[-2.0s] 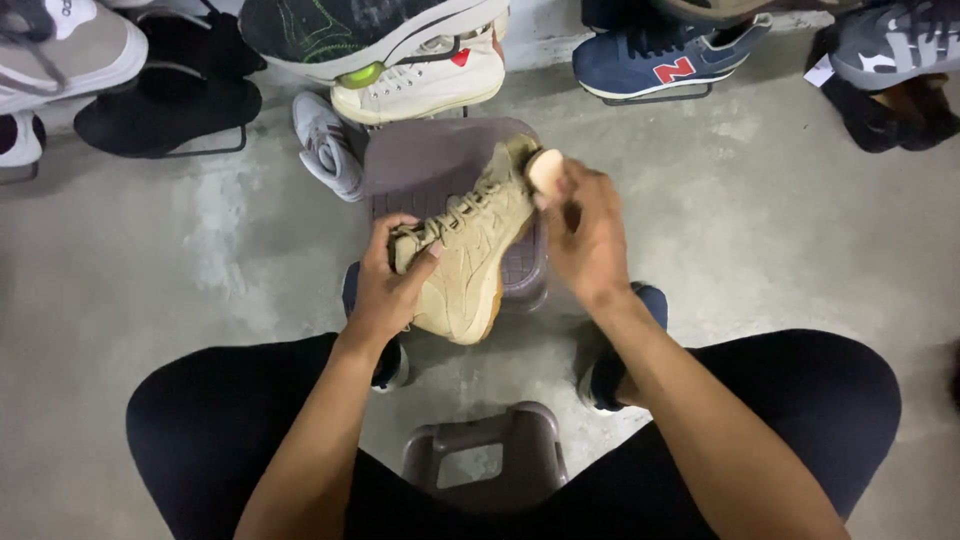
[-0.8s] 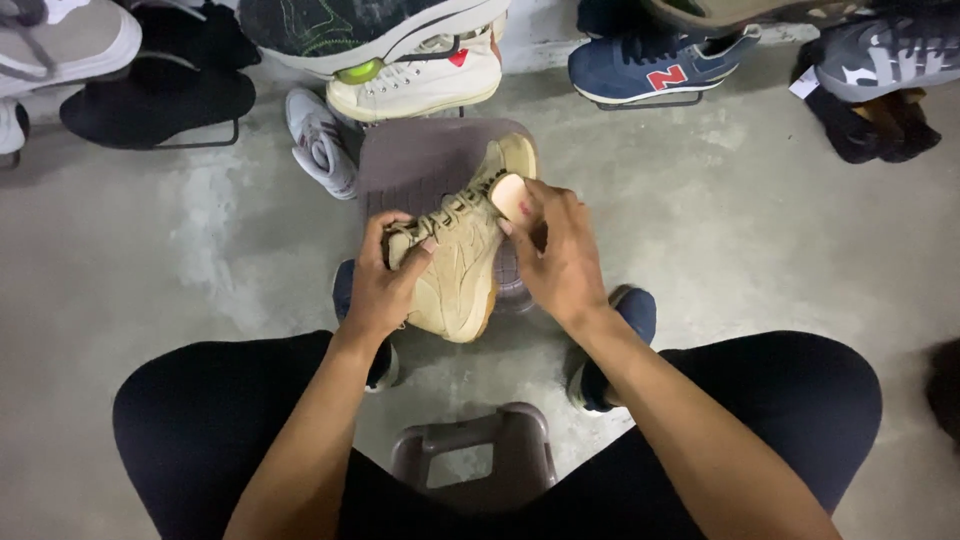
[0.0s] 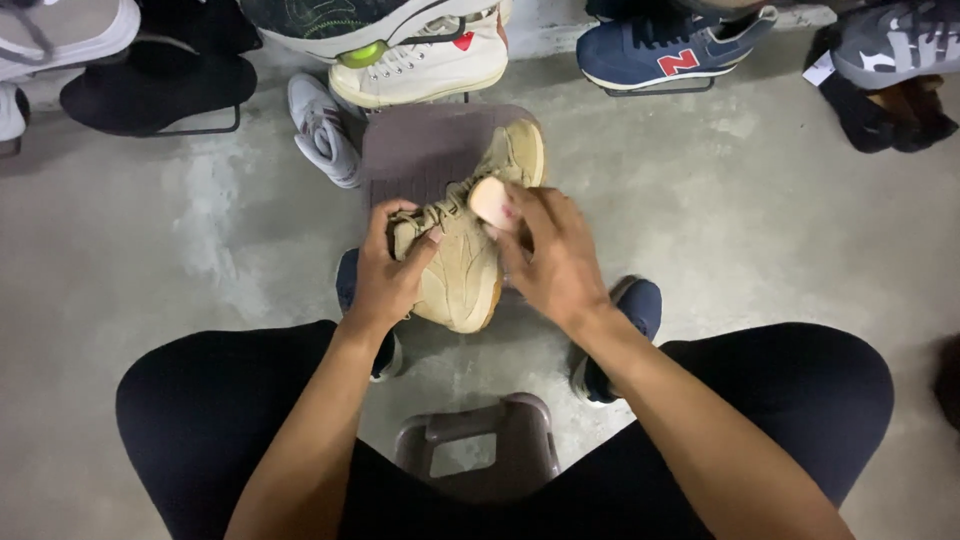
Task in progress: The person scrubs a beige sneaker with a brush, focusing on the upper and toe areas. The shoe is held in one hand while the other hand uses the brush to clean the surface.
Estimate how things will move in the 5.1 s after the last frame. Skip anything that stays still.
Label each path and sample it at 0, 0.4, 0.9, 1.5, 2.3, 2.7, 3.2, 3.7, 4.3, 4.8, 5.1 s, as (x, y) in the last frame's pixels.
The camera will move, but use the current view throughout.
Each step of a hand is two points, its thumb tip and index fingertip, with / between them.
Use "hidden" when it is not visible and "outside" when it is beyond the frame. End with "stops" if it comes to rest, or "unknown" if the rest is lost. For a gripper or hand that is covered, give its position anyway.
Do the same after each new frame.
wooden shoe brush: (502, 213) (506, 211) (520, 196) (521, 191) (525, 185) (530, 182) (511, 205) (536, 192) (554, 177) (532, 195) (550, 178)
right hand: (497, 231)/(507, 191) (500, 231)/(507, 186) (512, 212)/(518, 174) (516, 209)/(523, 169) (515, 208)/(517, 179) (530, 204)/(527, 175) (513, 228)/(508, 187) (526, 215)/(545, 164) (545, 196)/(568, 151) (522, 218)/(538, 170) (537, 199)/(563, 155)

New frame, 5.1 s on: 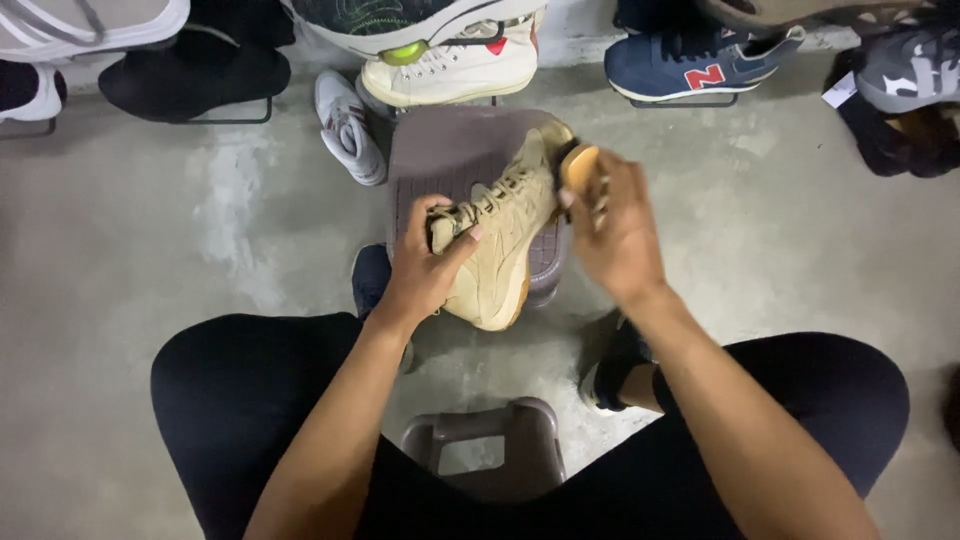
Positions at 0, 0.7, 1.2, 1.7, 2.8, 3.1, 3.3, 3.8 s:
wooden shoe brush: (582, 180) (582, 176) (585, 177) (569, 204) (580, 208) (586, 203) (568, 217) (579, 204)
right hand: (567, 200)/(596, 157) (570, 194)/(602, 153) (571, 192)/(605, 152) (549, 220)/(584, 183) (574, 229)/(594, 187) (573, 219)/(601, 177) (552, 237)/(573, 193) (566, 220)/(594, 179)

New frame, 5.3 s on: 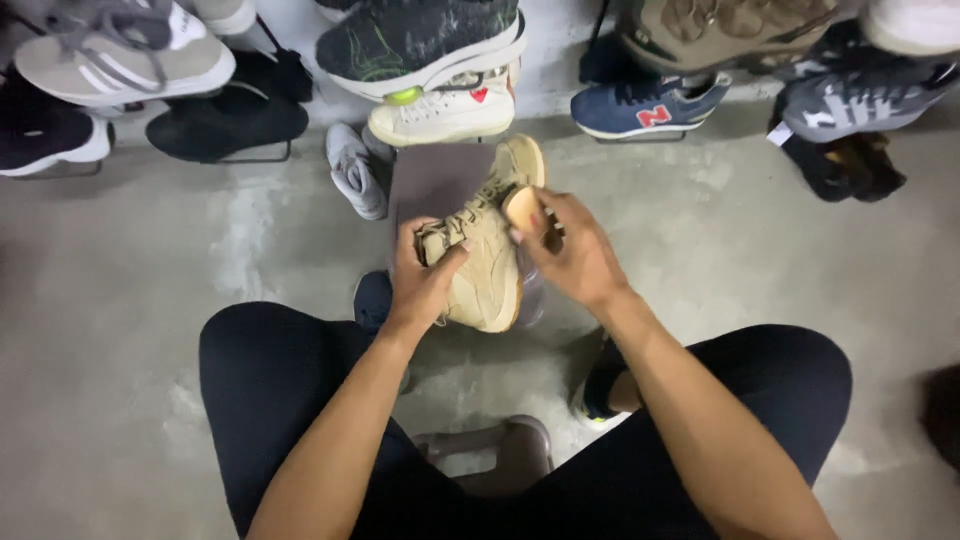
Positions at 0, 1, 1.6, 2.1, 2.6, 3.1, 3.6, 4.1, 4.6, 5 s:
beige high-top sneaker: (485, 243) (695, 285) (797, 283) (851, 249) (847, 243) (850, 242) (840, 250) (828, 253) (823, 254) (818, 251)
wooden shoe brush: (531, 219) (790, 291) outside outside (915, 273) (930, 273) (947, 276) (935, 277) (941, 274) (917, 268)
left hand: (472, 244)/(437, 224) (681, 284)/(636, 230) (774, 276)/(746, 231) (825, 242)/(787, 201) (815, 249)/(782, 206) (814, 261)/(791, 213) (805, 266)/(783, 219) (798, 270)/(779, 226) (794, 272)/(771, 226) (791, 266)/(768, 219)
right hand: (520, 225)/(533, 187) (753, 300)/(834, 257) (940, 311)/outside (938, 295)/outside (876, 289)/(947, 252) (894, 288)/outside (906, 290)/outside (897, 288)/outside (905, 285)/outside (884, 283)/(951, 250)

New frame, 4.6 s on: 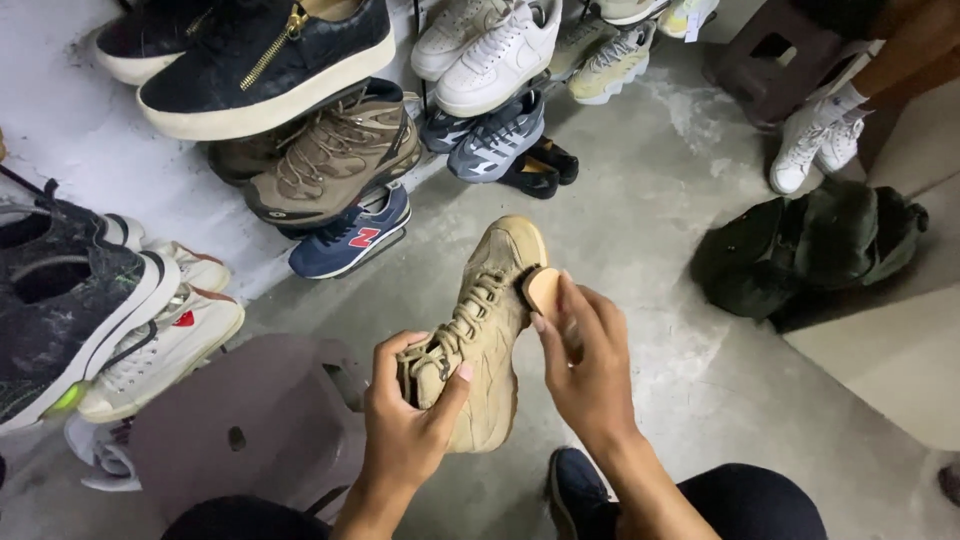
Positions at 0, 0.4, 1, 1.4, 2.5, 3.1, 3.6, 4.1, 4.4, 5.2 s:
beige high-top sneaker: (475, 341) (473, 338) (480, 342) (490, 347) stops
wooden shoe brush: (550, 305) (536, 310) (539, 305) (544, 315) (536, 325) (530, 325) (525, 336) (541, 324) (520, 338) (528, 335)
left hand: (464, 371)/(430, 342) (460, 366)/(427, 336) (468, 370)/(435, 340) (478, 377)/(449, 344) stops
right hand: (540, 325)/(562, 278) (526, 333)/(543, 285) (523, 316)/(546, 275) (522, 322)/(553, 279) (510, 332)/(543, 297) (510, 341)/(529, 299) (509, 349)/(525, 316) (526, 337)/(543, 302) (503, 351)/(519, 317) (510, 348)/(525, 311)

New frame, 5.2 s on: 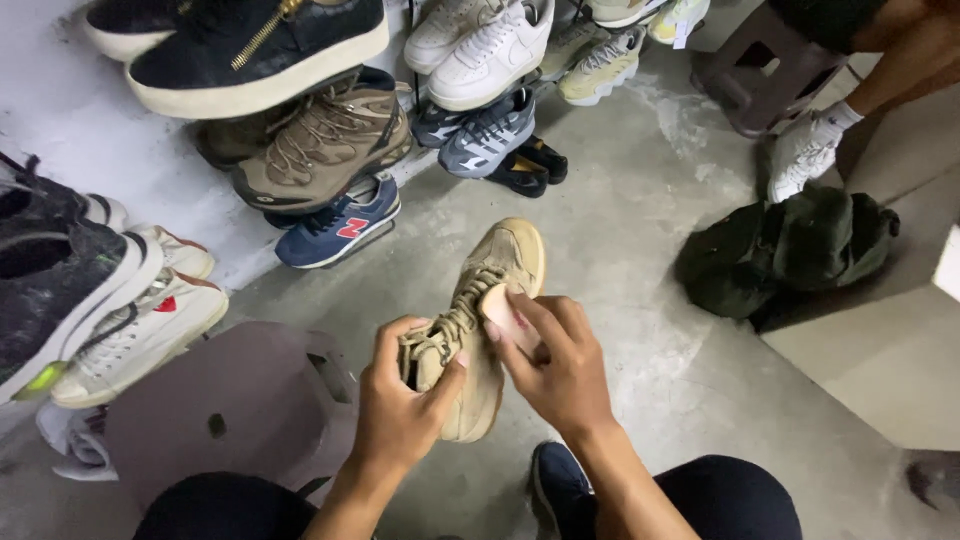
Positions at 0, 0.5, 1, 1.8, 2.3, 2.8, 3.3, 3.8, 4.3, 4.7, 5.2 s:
beige high-top sneaker: (473, 333) (466, 331) (462, 329) (443, 338) (431, 329) (435, 325) (440, 329) (443, 329) (447, 328) stops
wooden shoe brush: (511, 320) (509, 319) (508, 313) (490, 320) (455, 320) (466, 315) (493, 305) (496, 309) (473, 331) (480, 329) (507, 305)
left hand: (458, 360)/(428, 328) (451, 361)/(421, 328) (447, 357)/(419, 326) (434, 363)/(396, 327) (420, 353)/(378, 322) (420, 355)/(385, 323) (423, 357)/(390, 326) (428, 357)/(394, 326) (434, 355)/(403, 324) stops
right hand: (494, 332)/(509, 296) (491, 331)/(506, 296) (491, 324)/(505, 292) (474, 329)/(487, 295) (437, 334)/(448, 295) (446, 331)/(463, 289) (471, 317)/(493, 281) (477, 319)/(495, 281) (456, 346)/(469, 307) (463, 345)/(476, 302) (487, 314)/(506, 283)

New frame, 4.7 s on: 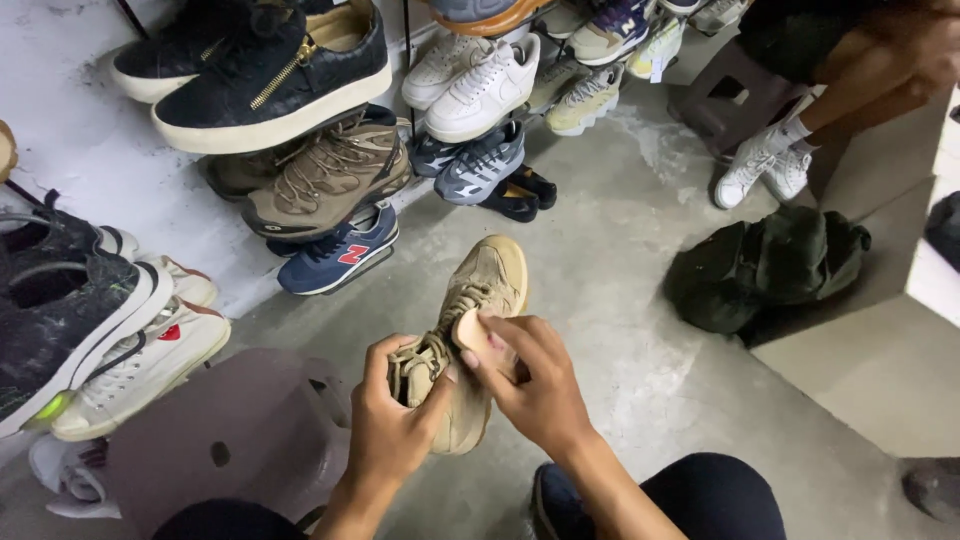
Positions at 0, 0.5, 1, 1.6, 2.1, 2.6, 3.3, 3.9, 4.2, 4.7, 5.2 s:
wooden shoe brush: (486, 343) (510, 321) (491, 341) (517, 322) (497, 340) (512, 325) (511, 330) (508, 335) (512, 325) (501, 336) (518, 324)
right hand: (470, 359)/(482, 319) (492, 330)/(509, 300) (473, 358)/(488, 320) (496, 328)/(514, 302) (479, 353)/(493, 317) (490, 340)/(512, 304) (491, 341)/(507, 310) (490, 350)/(506, 313) (491, 338)/(511, 304) (481, 351)/(497, 313) (496, 334)/(516, 301)

